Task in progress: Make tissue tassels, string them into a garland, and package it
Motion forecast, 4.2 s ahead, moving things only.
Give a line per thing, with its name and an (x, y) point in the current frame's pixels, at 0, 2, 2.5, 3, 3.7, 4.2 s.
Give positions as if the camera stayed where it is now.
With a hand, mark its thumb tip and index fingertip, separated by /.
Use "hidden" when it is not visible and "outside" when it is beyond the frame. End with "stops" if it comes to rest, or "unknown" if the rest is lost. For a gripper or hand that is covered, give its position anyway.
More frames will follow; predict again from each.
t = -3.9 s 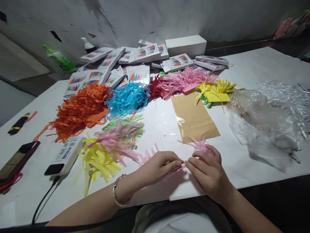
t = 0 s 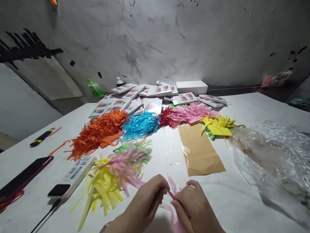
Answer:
pink tissue tassel: (174, 206) hidden hidden hidden (130, 158) (130, 158)
stack of red fringed tissue: (165, 116) (178, 136) hidden hidden (207, 182) (203, 180)
left hand: (162, 187)/(165, 194) (187, 118)/(179, 119) unknown
right hand: (177, 199)/(176, 205) (218, 183)/(212, 180) (286, 177)/(287, 179) outside/(309, 191) (202, 190)/(204, 197) (201, 192)/(196, 186)

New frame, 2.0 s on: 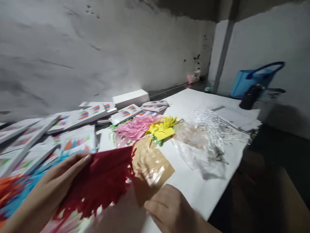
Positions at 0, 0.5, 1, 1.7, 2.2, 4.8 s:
stack of red fringed tissue: (102, 180) hidden hidden (149, 215) (147, 214) (106, 147)
right hand: (154, 211)/(149, 211) (212, 150)/(213, 151) (221, 161)/(219, 157) outside outside (176, 176)/(167, 173)

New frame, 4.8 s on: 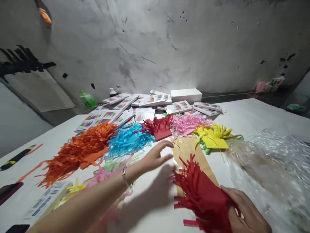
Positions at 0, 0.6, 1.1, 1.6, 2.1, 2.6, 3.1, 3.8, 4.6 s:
red fringed tissue tassel: (206, 197) outside outside outside (173, 229) outside outside (170, 224) (169, 223)
left hand: (173, 156)/(174, 149) outside/(199, 192) outside unknown
right hand: (234, 202)/(222, 190) outside/(227, 226) (256, 214)/(241, 197) outside outside outside outside (184, 222)/outside (184, 232)/(177, 227)

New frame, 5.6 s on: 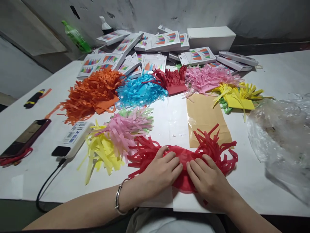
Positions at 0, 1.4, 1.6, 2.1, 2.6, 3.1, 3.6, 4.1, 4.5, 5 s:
red fringed tissue tassel: (184, 162) (181, 163) (182, 164) (183, 161) (180, 163) (179, 161) (181, 164) (183, 163) (186, 159) (211, 132)
red fringed tissue sheet: (184, 184) (183, 183) (184, 183) (184, 175) (182, 183) (182, 183) (184, 182) (184, 184) (190, 180) (186, 161)
left hand: (177, 168)/(178, 168) (174, 164)/(172, 167) (172, 167)/(172, 168) (171, 157)/(169, 162) (173, 161)/(172, 164) (173, 161)/(174, 164) (171, 163)/(173, 165) (179, 161)/(176, 166) (185, 178)/(181, 176) (176, 174)/(185, 166)
right hand: (195, 174)/(187, 166) (192, 172)/(185, 167) (199, 173)/(188, 167) (197, 157)/(197, 163) (190, 166)/(187, 171) (186, 165)/(184, 170) (197, 165)/(190, 167) (194, 165)/(188, 169) (193, 157)/(188, 161) (238, 121)/(232, 121)

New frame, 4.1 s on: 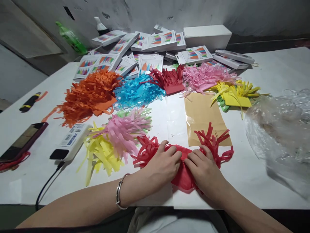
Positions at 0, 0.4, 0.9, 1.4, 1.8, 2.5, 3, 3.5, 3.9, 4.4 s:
red fringed tissue tassel: (183, 162) (185, 157) (206, 129) (252, 131) (245, 169) (246, 164) (237, 152) (241, 153) (242, 164) (211, 171)
red fringed tissue sheet: (184, 183) (189, 178) (185, 159) (188, 168) (187, 160) stops
left hand: (178, 160)/(176, 165) (184, 176)/(180, 175) (175, 173)/(184, 165) (182, 165)/(188, 169) outside/(284, 176) (287, 155)/(278, 155) (266, 130)/(266, 134) (285, 132)/(279, 133) (296, 157)/(274, 156) (231, 178)/(228, 171)
right hand: (193, 163)/(187, 168) (191, 155)/(187, 159) (234, 118)/(229, 118) outside outside (295, 160)/(298, 151) (287, 162)/(272, 161) (293, 162)/(275, 158) (281, 166)/(277, 161) (241, 187)/(233, 193)

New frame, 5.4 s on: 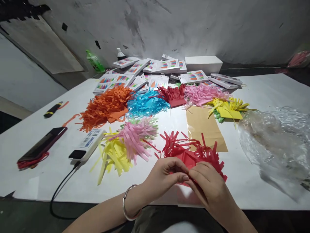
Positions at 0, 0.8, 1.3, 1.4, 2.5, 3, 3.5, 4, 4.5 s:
red fringed tissue tassel: (186, 170) (135, 132) (133, 136) stops
red fringed tissue sheet: (189, 157) (180, 167) (187, 167) (188, 168) (183, 168) (185, 169) (187, 164) stops
left hand: (187, 176)/(186, 174) (106, 125)/(105, 123) (174, 172)/(178, 172) (173, 171)/(177, 171) (176, 171)/(175, 155) (174, 174)/(181, 176) (178, 159)/(172, 164) (177, 158)/(173, 162) (180, 168)/(182, 169)
right hand: (190, 180)/(186, 177) (179, 181)/(176, 171) (201, 176)/(200, 170) (213, 172)/(213, 166) (197, 183)/(185, 175) (201, 179)/(190, 173) (198, 162)/(198, 170) (193, 174)/(187, 172) (193, 171)/(189, 168)

